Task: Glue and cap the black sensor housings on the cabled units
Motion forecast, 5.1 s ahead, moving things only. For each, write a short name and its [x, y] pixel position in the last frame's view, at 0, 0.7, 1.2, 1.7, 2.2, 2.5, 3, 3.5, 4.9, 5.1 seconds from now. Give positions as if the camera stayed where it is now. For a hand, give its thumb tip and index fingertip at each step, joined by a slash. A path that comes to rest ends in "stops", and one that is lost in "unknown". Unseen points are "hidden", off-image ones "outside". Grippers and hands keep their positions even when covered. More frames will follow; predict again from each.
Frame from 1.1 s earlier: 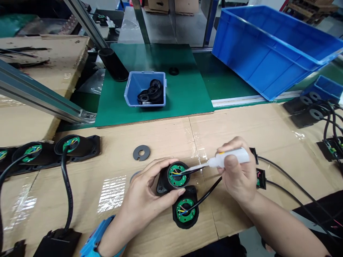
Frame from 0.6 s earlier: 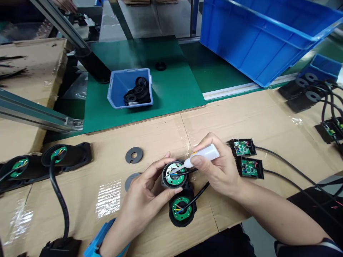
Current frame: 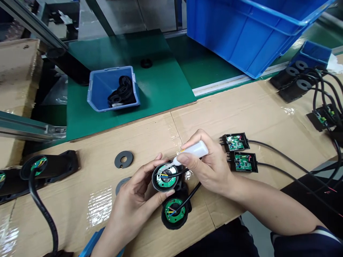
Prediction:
white glue bottle: [193, 152] [179, 96] [155, 93] stops
black sensor housing with cable and open circuit box: [167, 178] [166, 166] stops
black sensor housing with cable and open circuit box: [175, 210] [175, 210] [175, 210] [174, 210] [176, 207] [175, 210] [174, 205] [175, 203] stops
black notched ring cap: [123, 187] [123, 187] [121, 189] [158, 226] [150, 238] [174, 221] [174, 210] [175, 209] [175, 207] [176, 206]
left hand: [171, 190]/[163, 164] [96, 207]/[106, 198] [121, 196]/[121, 196] [180, 224]/[157, 230] [152, 256]/[151, 241] [183, 242]/[174, 206] [187, 223]/[175, 195] [176, 227]/[177, 195] [151, 231]/[158, 240] [174, 227]/[172, 241]
right hand: [173, 159]/[187, 154] [173, 102]/[179, 91] [157, 111]/[161, 87] [194, 196]/[195, 190] [196, 192]/[201, 191] [196, 193]/[201, 190] [196, 194]/[201, 190] [189, 222]/[184, 210] [190, 218]/[185, 210] [189, 221]/[184, 210]

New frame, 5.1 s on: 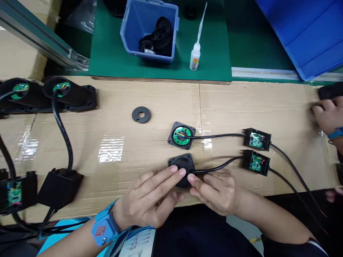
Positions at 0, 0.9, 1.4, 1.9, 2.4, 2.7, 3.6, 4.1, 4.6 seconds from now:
black sensor housing with cable and open circuit box: [182, 136] [182, 143] [179, 143] [178, 142] [178, 142] [179, 141] [178, 141] [178, 146] [179, 145]
black notched ring cap: [141, 114] [141, 114] [141, 114] [140, 114] [147, 137] [178, 147] [178, 141] [177, 144] [179, 144]
left hand: [176, 188]/[172, 198] [185, 153]/[182, 137] [179, 154]/[178, 135] [123, 115]/[137, 115] [146, 148]/[148, 135] [182, 157]/[184, 129] [182, 146]/[181, 127] [177, 135]/[187, 125] [177, 134]/[182, 126]
right hand: [192, 189]/[189, 179] [192, 189]/[192, 181] [194, 180]/[195, 181] [195, 186]/[191, 179] [197, 183]/[192, 180] [196, 180]/[192, 180] [193, 176]/[187, 148] [186, 161]/[184, 144] [185, 189]/[193, 165]

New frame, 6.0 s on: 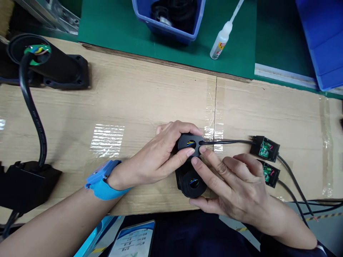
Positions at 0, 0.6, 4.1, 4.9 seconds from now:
right hand: [191, 199]/[195, 160] [191, 198]/[204, 165] unknown

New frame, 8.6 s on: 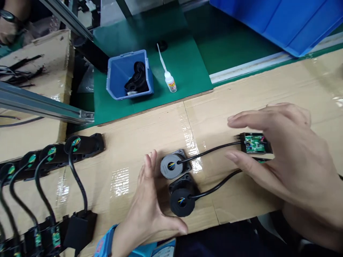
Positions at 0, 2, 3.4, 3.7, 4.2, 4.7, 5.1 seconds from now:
black sensor housing with cable and plain black box: [84, 146] [84, 146] [96, 138] [113, 140] [178, 135] [182, 136] [182, 137]
black sensor housing with cable and open circuit box: [54, 155] [54, 155] [73, 155] [94, 160] [172, 161] [183, 166] [182, 165]
left hand: [186, 227]/[145, 158] outside [81, 167]/[79, 140] [102, 178]/[112, 138] [176, 180]/[167, 133] [162, 128]/[172, 109] [119, 76]/[108, 65]
right hand: [226, 150]/[227, 131] outside outside outside outside [300, 130]/[291, 119] [225, 106]/[222, 101]

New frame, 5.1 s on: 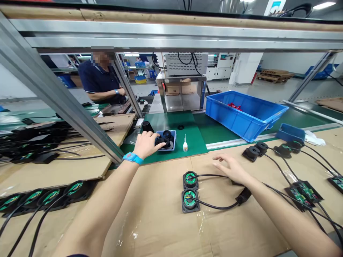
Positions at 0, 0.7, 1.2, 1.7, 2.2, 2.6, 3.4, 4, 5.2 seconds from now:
white glue bottle: [185, 146] [186, 144] [211, 163] [211, 172] [215, 173] [218, 176] [216, 186] [214, 195] [212, 198]
black sensor housing with cable and open circuit box: [190, 200] [190, 200] [190, 200] [190, 200] [190, 200] [187, 204] [185, 211] [186, 212] [186, 220]
black notched ring cap: hidden hidden [156, 180] [162, 203] stops
black notched ring cap: hidden hidden [168, 165] [164, 180] [161, 183] stops
left hand: [164, 143]/[159, 137] [166, 143]/[161, 138] [170, 167]/[167, 168] [169, 185]/[167, 177] [175, 199]/[167, 183] [194, 207]/[186, 193] [185, 213]/[187, 199] [186, 215]/[188, 198] [186, 223]/[187, 206]
right hand: [214, 162]/[213, 160] [182, 147]/[185, 148] [207, 167]/[205, 166] [208, 176]/[206, 170] [214, 176]/[210, 171] [219, 168]/[217, 173] unknown

